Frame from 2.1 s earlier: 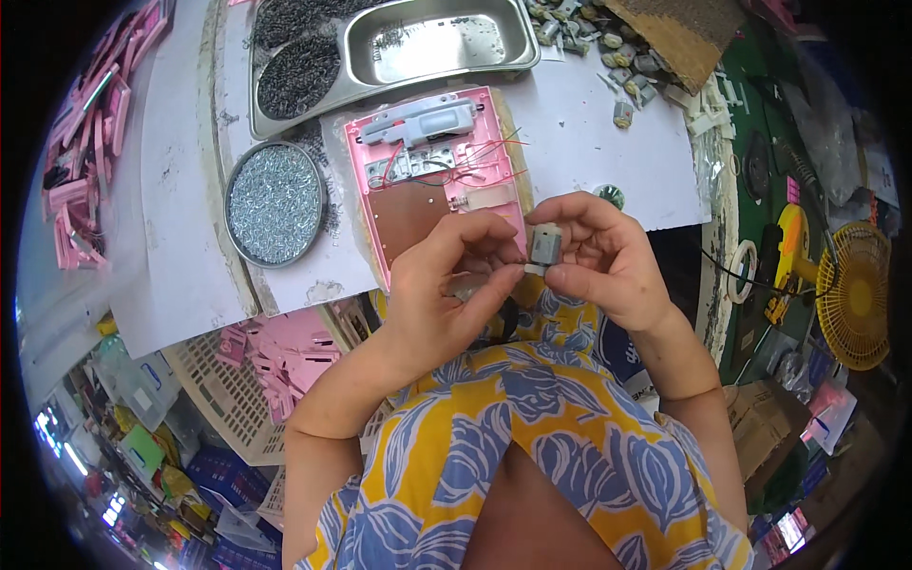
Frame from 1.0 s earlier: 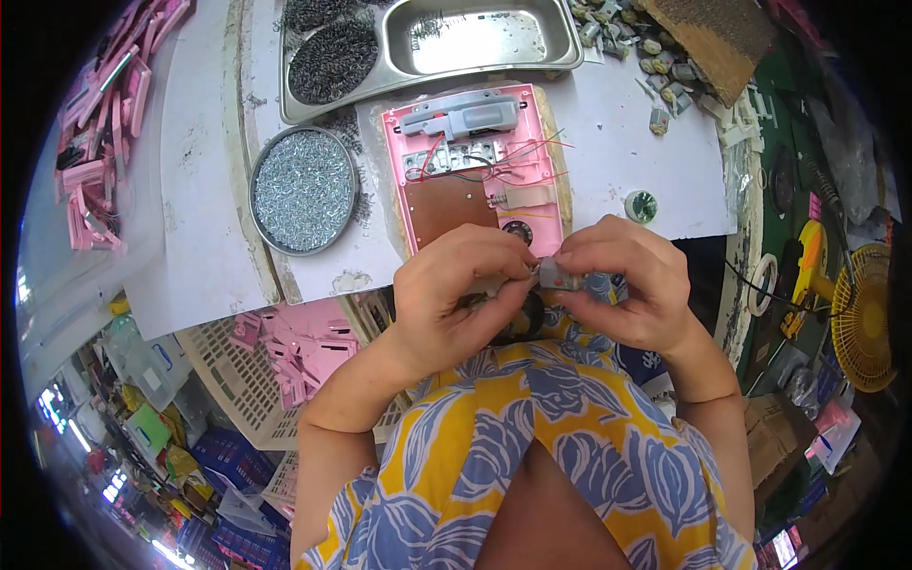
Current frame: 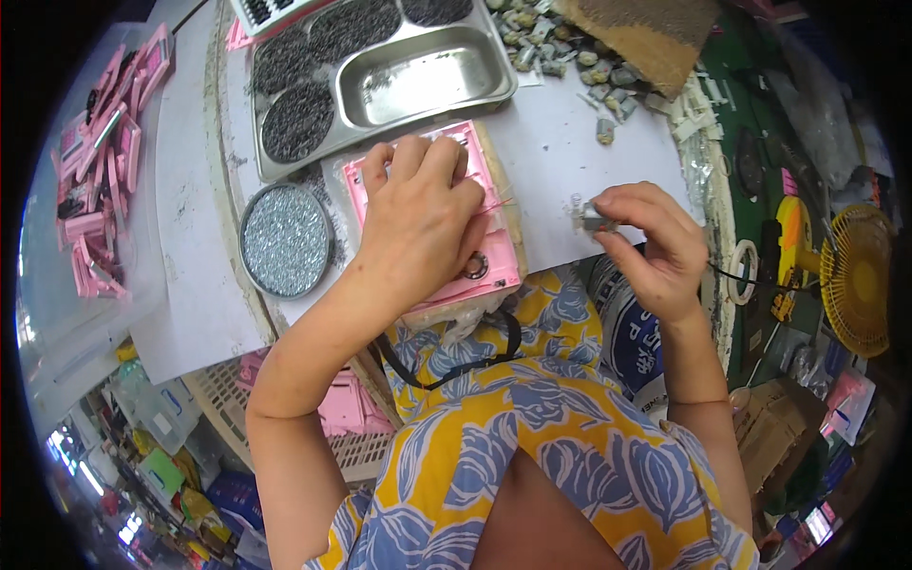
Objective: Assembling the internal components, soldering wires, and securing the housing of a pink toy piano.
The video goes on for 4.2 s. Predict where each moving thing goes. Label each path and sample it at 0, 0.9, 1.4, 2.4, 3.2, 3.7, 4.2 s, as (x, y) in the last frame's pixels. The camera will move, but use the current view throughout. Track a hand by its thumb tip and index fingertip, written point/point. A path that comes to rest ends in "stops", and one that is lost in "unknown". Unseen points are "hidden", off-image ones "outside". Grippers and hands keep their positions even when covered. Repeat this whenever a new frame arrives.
small silver DC motor: (596, 218) (485, 189) (478, 186) hidden hidden (455, 184) hidden
left hand: (471, 221)/(467, 201) (412, 233)/(402, 227) (426, 229)/(414, 224) (442, 235)/(427, 188) (441, 228)/(427, 190) (418, 209)/(413, 197) (428, 214)/(424, 195)
right hand: (599, 233)/(599, 205) (506, 199)/(494, 172) (499, 191)/(490, 173) (462, 194)/(454, 170) (461, 199)/(457, 177) (473, 191)/(462, 171) (457, 201)/(459, 187)

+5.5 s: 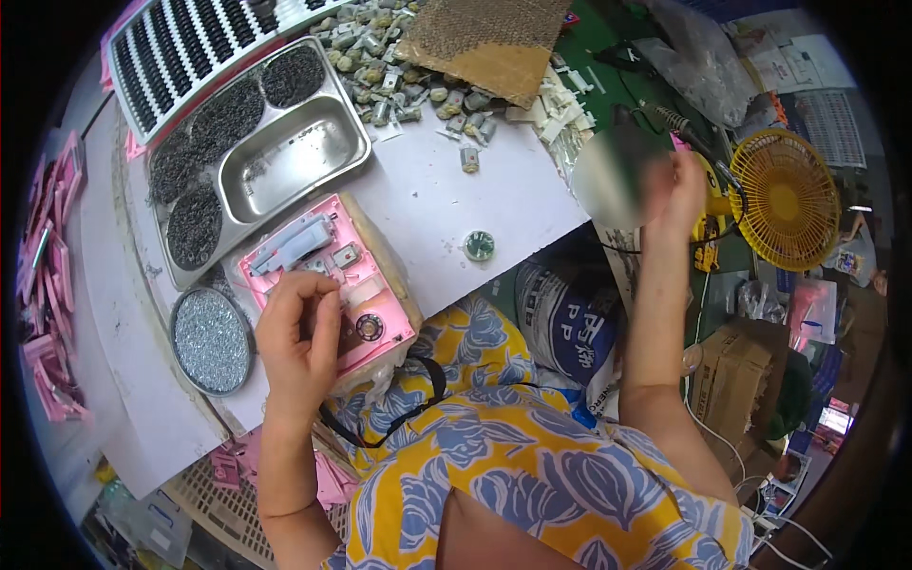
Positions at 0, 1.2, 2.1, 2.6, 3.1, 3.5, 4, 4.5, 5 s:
black-handled soldering iron: (705, 154) (447, 273) (449, 263) (442, 263) (433, 272) (429, 277) (444, 265) (432, 278) (438, 266)
left hand: (332, 294)/(330, 290) (351, 270)/(339, 259) (352, 269)/(339, 260) (351, 265)/(339, 258) stops
right hand: (671, 147)/(675, 148) (448, 278)/(453, 246) (461, 270)/(469, 238) (452, 272)/(458, 239) (437, 282)/(438, 251) (432, 286)/(433, 257) (456, 270)/(461, 239) (435, 284)/(433, 258) (444, 273)/(445, 244)

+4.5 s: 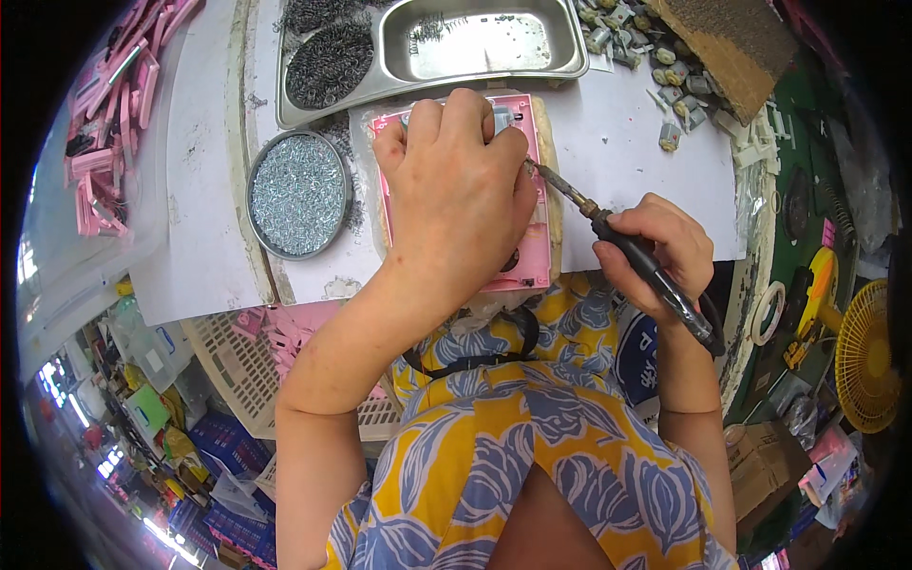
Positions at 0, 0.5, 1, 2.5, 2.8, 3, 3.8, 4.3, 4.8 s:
black-handled soldering iron: (628, 248) (644, 239) (653, 237) (567, 137) (529, 125) (524, 125) (603, 224) (589, 221) (589, 230)
left hand: (512, 174)/(507, 158) (515, 172)/(508, 160) (515, 170)/(505, 160) (472, 163)/(469, 157) (456, 162)/(466, 160) (458, 160)/(470, 165) (457, 161)/(446, 161) stops
right hand: (594, 245)/(613, 220) (610, 239)/(632, 212) (620, 234)/(643, 206) (514, 151)/(522, 80) (479, 143)/(468, 71) (478, 143)/(467, 74) (568, 225)/(578, 186) (557, 225)/(566, 188) (561, 228)/(559, 201)

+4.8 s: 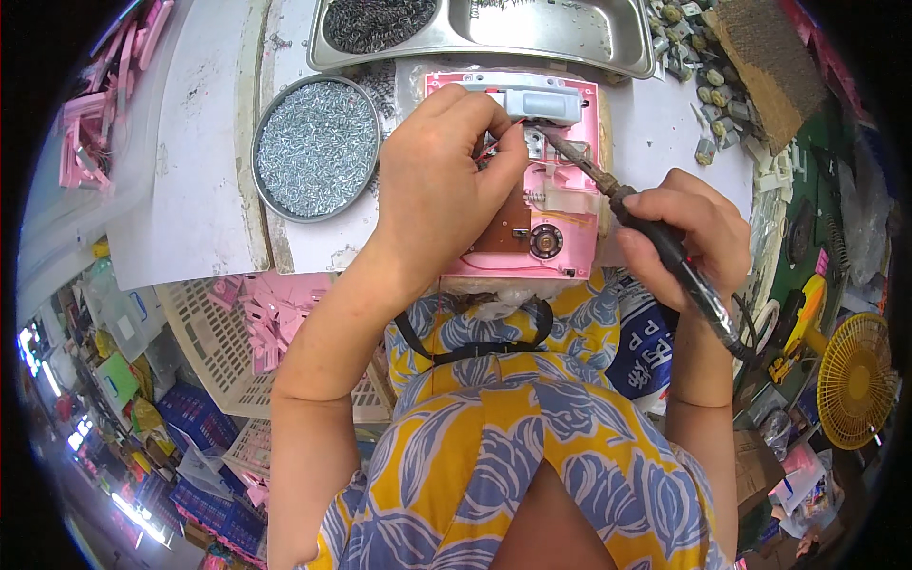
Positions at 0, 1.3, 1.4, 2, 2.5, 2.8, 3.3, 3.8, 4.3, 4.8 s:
black-handled soldering iron: (650, 229) (649, 212) (649, 210) (677, 237) (693, 232) (716, 241) (716, 246) (692, 235) (671, 298) (674, 295)
left hand: (511, 129)/(496, 135) (513, 126)/(496, 129) (513, 126)/(496, 129) (510, 128)/(493, 131) (502, 131)/(481, 119) (499, 164)/(489, 140) (553, 231)/(562, 220) (549, 227)/(552, 213) (538, 230)/(546, 219) (539, 232)/(551, 222)
right hand: (617, 223)/(630, 196) (610, 203)/(618, 173) (610, 202)/(618, 172) (645, 231)/(661, 203) (662, 225)/(681, 197) (687, 237)/(710, 210) (689, 249)/(717, 215) (665, 247)/(693, 200) (652, 296)/(655, 273) (653, 292)/(656, 268)

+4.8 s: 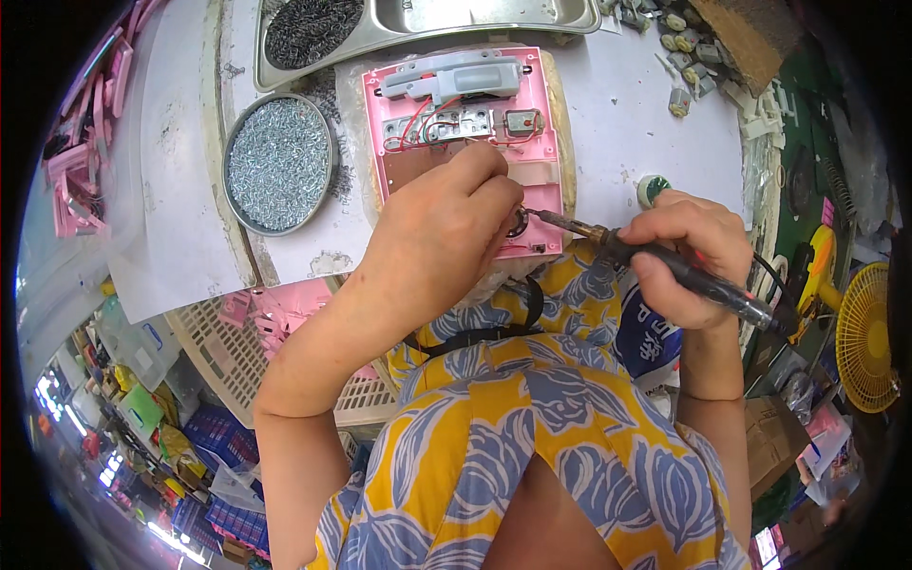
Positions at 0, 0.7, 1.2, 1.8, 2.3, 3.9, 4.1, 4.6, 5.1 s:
black-handled soldering iron: (657, 259) (659, 267) (653, 268) (723, 258) (722, 228) (611, 141) (613, 142) (634, 153) (647, 160)
left hand: (505, 210)/(513, 198) (484, 235)/(518, 205) (495, 240)/(494, 232) (499, 239)/(505, 220) (446, 112)/(423, 101) (441, 111)/(427, 107) (443, 111)/(426, 108) (440, 112)/(426, 108) (448, 115)/(430, 110)
right hand: (633, 258)/(631, 231) (638, 270)/(636, 241) (623, 268)/(623, 243) (718, 263)/(716, 224) (720, 244)/(715, 202) (571, 139)/(570, 113) (574, 139)/(572, 113) (591, 152)/(592, 123) (605, 156)/(602, 127)

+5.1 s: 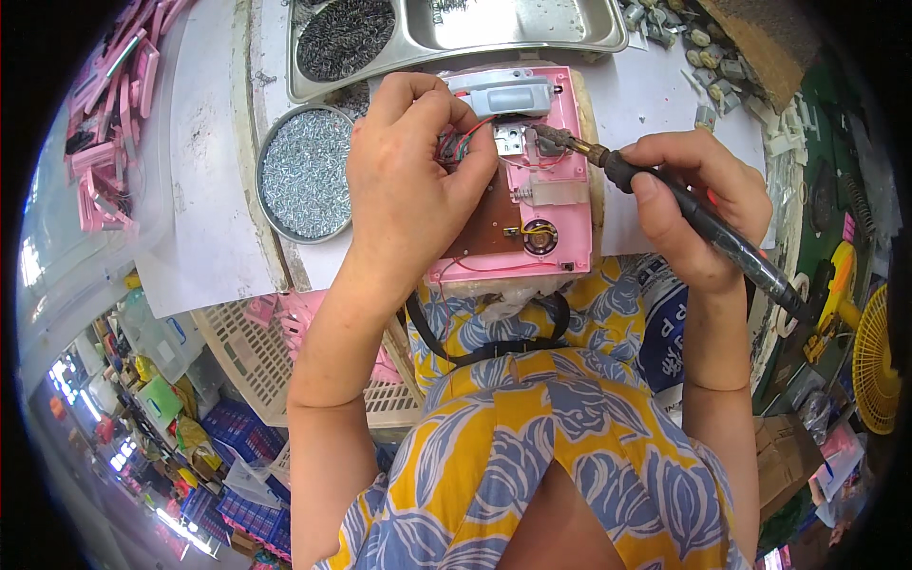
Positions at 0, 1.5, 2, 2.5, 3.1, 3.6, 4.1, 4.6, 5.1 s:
small silver DC motor: (550, 142) (550, 142) (550, 142) (550, 142) (549, 142) (557, 142) (561, 142) (570, 141) (568, 143)
black-handled soldering iron: (671, 198) (849, 353) (875, 304) (873, 270) (865, 218) stops
left hand: (480, 133)/(464, 128) (500, 152)/(487, 141) (494, 147)/(489, 125) (516, 194)/(548, 146) (498, 190)/(532, 151) (509, 192)/(536, 152) (516, 189)/(548, 153) (524, 193)/(553, 140) (522, 197)/(550, 142)
right hand: (633, 179)/(630, 150) (853, 355)/(856, 342) (877, 263)/(876, 258) (775, 224)/(769, 193) (561, 142)/(588, 138) (599, 141)/(598, 135) (583, 144)/(590, 139) (587, 149)/(593, 138) (584, 153)/(583, 137)

